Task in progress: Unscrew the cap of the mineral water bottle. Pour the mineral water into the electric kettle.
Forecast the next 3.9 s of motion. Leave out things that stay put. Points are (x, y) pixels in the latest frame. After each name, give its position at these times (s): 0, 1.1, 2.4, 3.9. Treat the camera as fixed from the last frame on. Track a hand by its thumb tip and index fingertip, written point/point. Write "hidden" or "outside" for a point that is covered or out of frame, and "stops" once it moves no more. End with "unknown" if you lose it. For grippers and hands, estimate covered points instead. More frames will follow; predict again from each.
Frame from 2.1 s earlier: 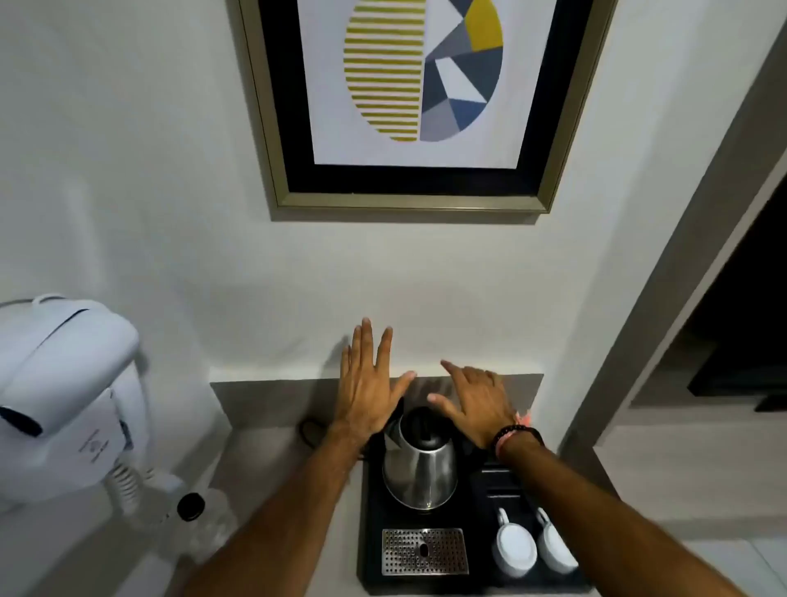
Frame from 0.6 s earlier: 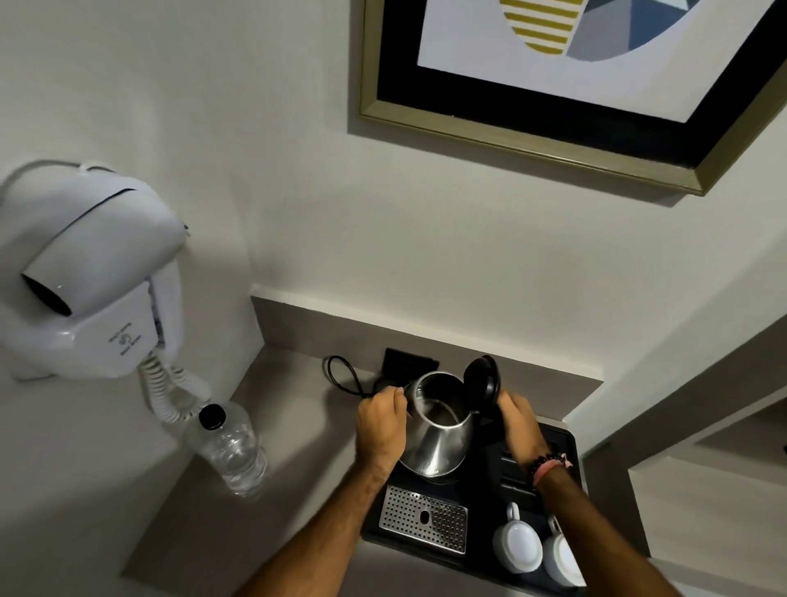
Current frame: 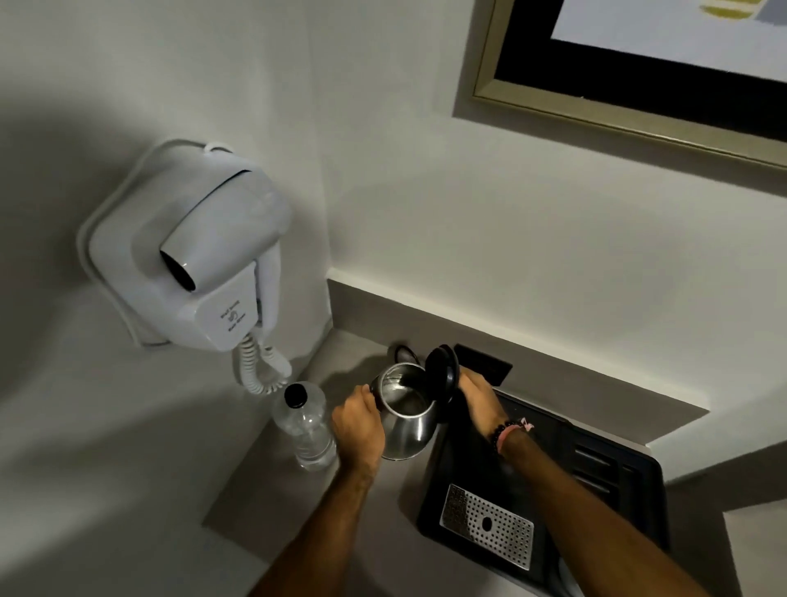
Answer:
clear plastic water bottle: (306, 427) (306, 427) (302, 418) (333, 442)
small black bottle cap: (295, 395) (294, 393) (349, 489) (349, 489)
left hand: (362, 386)/(367, 402) (309, 395)/(298, 388) (352, 432)/(286, 408) (344, 463)/(334, 420)
right hand: (451, 371)/(436, 382) (439, 377)/(442, 348) stops

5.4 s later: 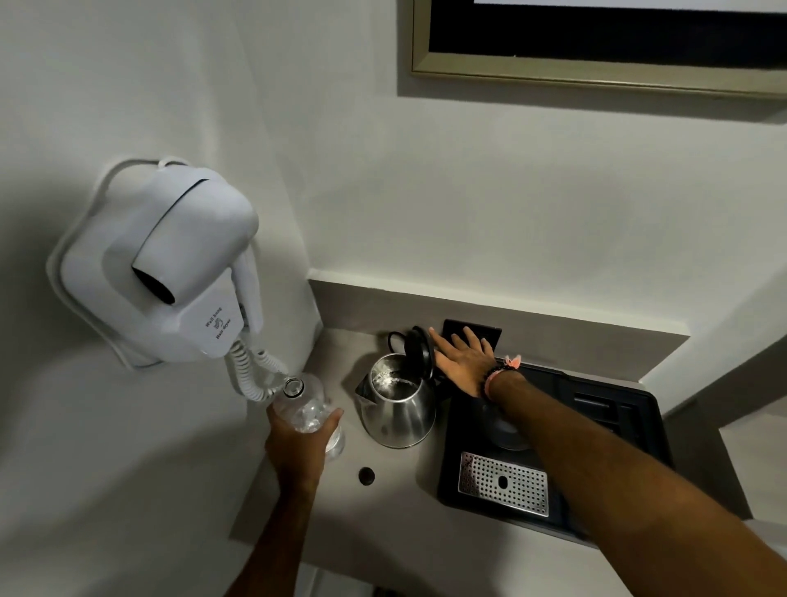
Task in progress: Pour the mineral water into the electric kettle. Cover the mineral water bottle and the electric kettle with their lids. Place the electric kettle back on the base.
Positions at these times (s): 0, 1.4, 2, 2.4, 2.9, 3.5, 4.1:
stainless steel electric kettle with black lid: (397, 401) (397, 401) (397, 401) (395, 401) (410, 400) (405, 400) (443, 371)
small black bottle cap: (366, 475) (293, 381) (293, 386) stops
left hand: (344, 410)/(285, 398) (304, 382)/(290, 376) (300, 390)/(286, 375) (329, 380)/(304, 357) (415, 391)/(376, 357) (381, 375)/(363, 381) (425, 336)/(399, 338)
right hand: (430, 353)/(433, 329) (429, 360)/(432, 331) (428, 358)/(432, 331) (396, 368)/(403, 333) (419, 374)/(420, 339) (432, 379)/(426, 362) (477, 356)/(474, 338)

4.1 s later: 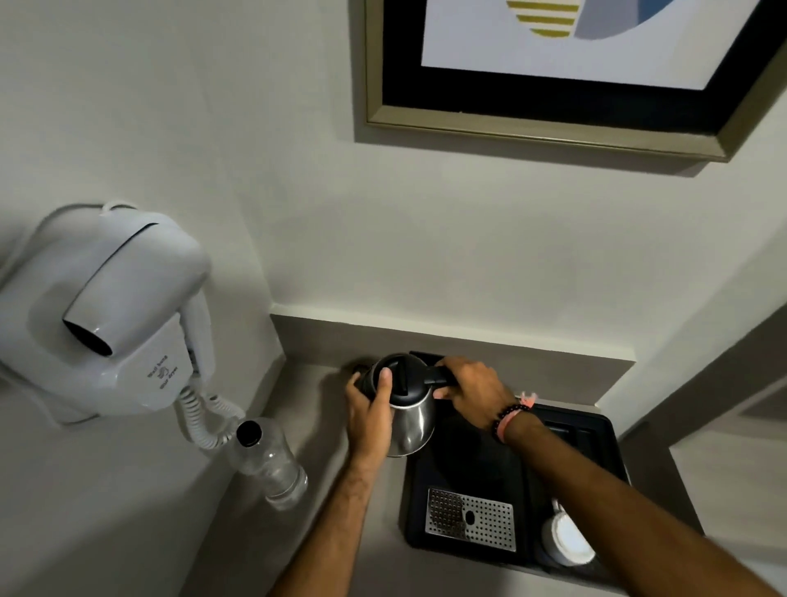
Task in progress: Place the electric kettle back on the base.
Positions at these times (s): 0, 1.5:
stainless steel electric kettle with black lid: (406, 407) (496, 436)
left hand: (387, 372)/(362, 374) (497, 400)/(454, 366)
right hand: (439, 390)/(436, 372) (540, 421)/(553, 404)

